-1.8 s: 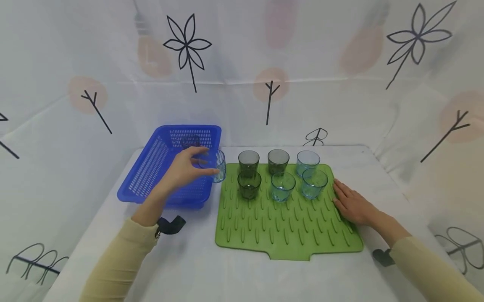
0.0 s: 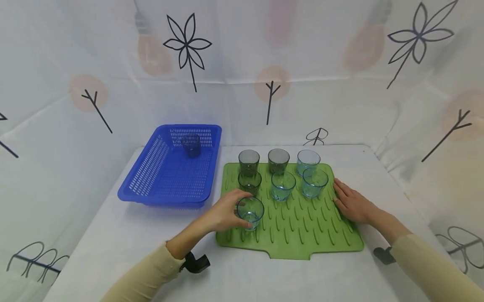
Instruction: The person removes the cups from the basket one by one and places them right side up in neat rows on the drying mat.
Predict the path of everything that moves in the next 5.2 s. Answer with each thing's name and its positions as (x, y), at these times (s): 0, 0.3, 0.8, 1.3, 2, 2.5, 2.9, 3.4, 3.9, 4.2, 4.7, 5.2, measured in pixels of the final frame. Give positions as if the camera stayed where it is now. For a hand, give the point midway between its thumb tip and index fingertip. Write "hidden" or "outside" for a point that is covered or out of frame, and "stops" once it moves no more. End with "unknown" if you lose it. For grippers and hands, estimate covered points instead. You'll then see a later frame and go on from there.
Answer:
left hand: (259, 211) (260, 212) (254, 208) (229, 176) (191, 132) (189, 134) (189, 140) (194, 142) (194, 141) (193, 138) (196, 131) (202, 129)

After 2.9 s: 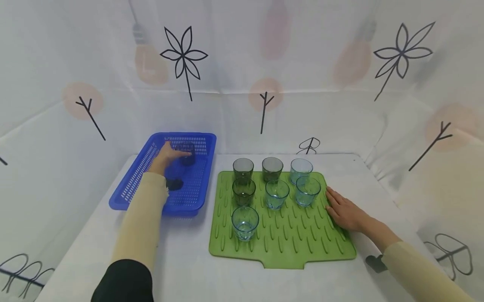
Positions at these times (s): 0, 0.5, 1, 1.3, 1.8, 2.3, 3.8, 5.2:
smoky grey glass cup: (186, 154) (186, 153) (186, 154) (184, 152) (185, 146) (192, 144) (217, 154) (300, 205)
left hand: (184, 147) (188, 150) (189, 148) (188, 145) (190, 138) (196, 137) (223, 150) (305, 198)

